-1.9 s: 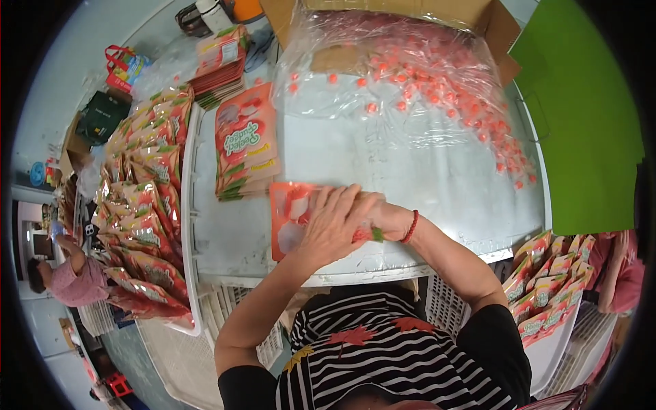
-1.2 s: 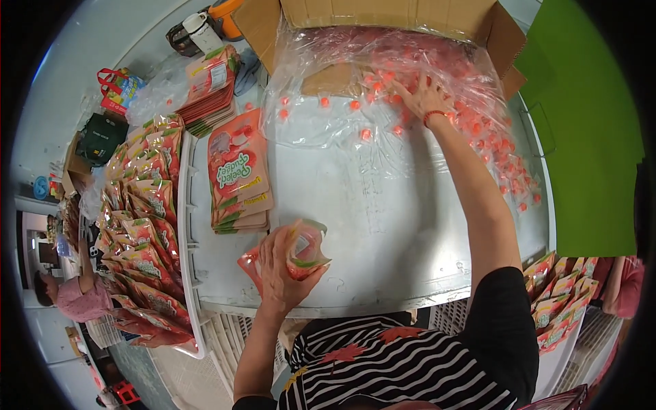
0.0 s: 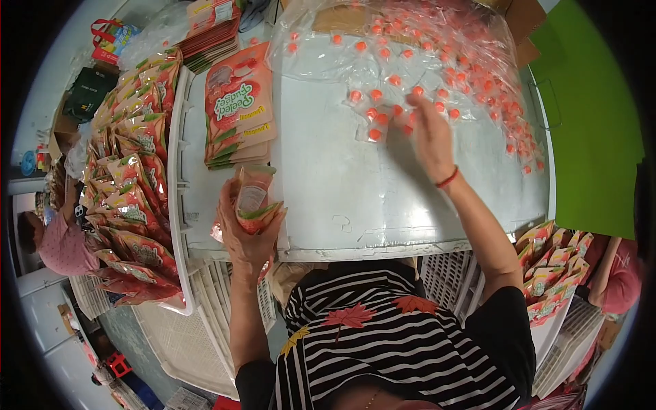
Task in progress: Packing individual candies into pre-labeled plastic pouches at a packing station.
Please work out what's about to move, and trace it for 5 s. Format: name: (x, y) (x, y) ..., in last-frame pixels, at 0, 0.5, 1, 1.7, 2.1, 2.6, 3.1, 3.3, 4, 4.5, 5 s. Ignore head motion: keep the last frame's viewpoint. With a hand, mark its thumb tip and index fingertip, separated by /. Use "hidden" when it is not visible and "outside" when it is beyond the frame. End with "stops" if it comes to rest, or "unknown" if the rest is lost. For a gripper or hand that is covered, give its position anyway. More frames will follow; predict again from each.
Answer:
pink printed candy pouch: (252, 205) (249, 204) (239, 205) (247, 199) (246, 199) (245, 203) (247, 197) (248, 192) stops
wrapped orange candy: (356, 96) (356, 96) (332, 105) (303, 137) stops
wrapped orange candy: hidden hidden hidden hidden (414, 111) (402, 116) (335, 152) stops
wrapped orange candy: hidden hidden hidden hidden (406, 137) (408, 137) (343, 173) stops
wrapped orange candy: hidden hidden hidden hidden (409, 154) (409, 154) (403, 166) (393, 171) (353, 191) stops
left hand: (274, 215)/(227, 182) (274, 214)/(223, 183) (264, 212)/(211, 182) (265, 210)/(217, 180) (270, 210)/(218, 178) (269, 212)/(216, 183) (266, 209)/(215, 177) (273, 205)/(218, 171) (276, 204)/(224, 171) (266, 204)/(221, 172) (276, 204)/(222, 168)
right hand: (418, 112)/(414, 97) (381, 99)/(376, 90) (332, 142)/(336, 104) (438, 110)/(437, 98) (445, 113)/(437, 102) (419, 130)/(412, 111) (407, 165)/(416, 125) (366, 172)/(367, 137) (445, 93)/(447, 81) (462, 118)/(462, 110) (423, 112)/(433, 82)

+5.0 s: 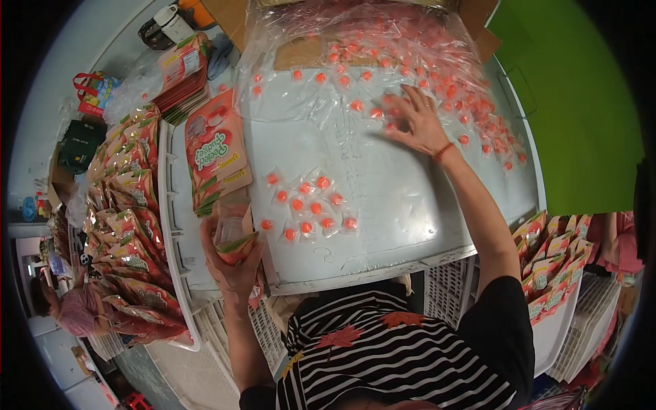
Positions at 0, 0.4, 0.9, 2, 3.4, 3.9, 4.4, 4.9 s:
pink printed candy pouch: (233, 236) (239, 234) (240, 232) (240, 236) (266, 221) (276, 224) (276, 219) (273, 206)
bunch of wrapped orange candies: (394, 115) (388, 148) (388, 150) (388, 150) hidden hidden hidden (325, 157)
left hand: (258, 245)/(204, 220) (268, 242)/(213, 215) (266, 246)/(211, 216) (266, 245)/(210, 218) (317, 212)/(267, 179) (331, 234)/(290, 180) (322, 222)/(286, 183) (319, 208)/(264, 169)
right hand: (388, 131)/(393, 99) (366, 156)/(367, 140) (373, 101)/(367, 103) (403, 104)/(402, 93) (293, 156)/(295, 164) (323, 204)/(327, 198) (317, 219)/(317, 217) (338, 120)/(310, 128)

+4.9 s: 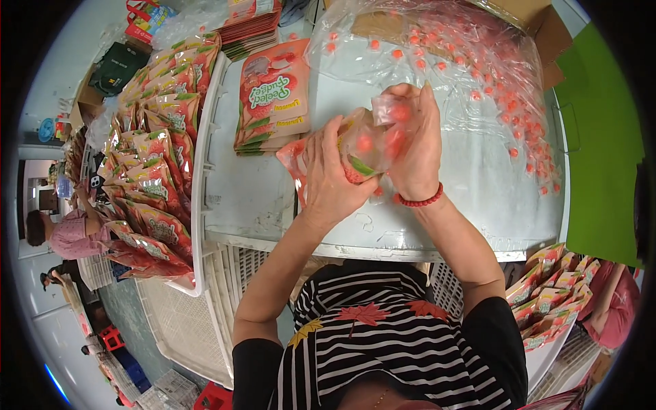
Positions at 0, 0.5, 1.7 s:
pink printed candy pouch: (333, 157) (328, 153) (293, 165)
bunch of wrapped orange candies: (395, 125) (364, 143) hidden
left hand: (376, 173)/(338, 117) (374, 166)/(334, 110) (331, 177)/(283, 133)
right hand: (430, 90)/(397, 91) (376, 130)/(355, 118) (374, 130)/(376, 126)

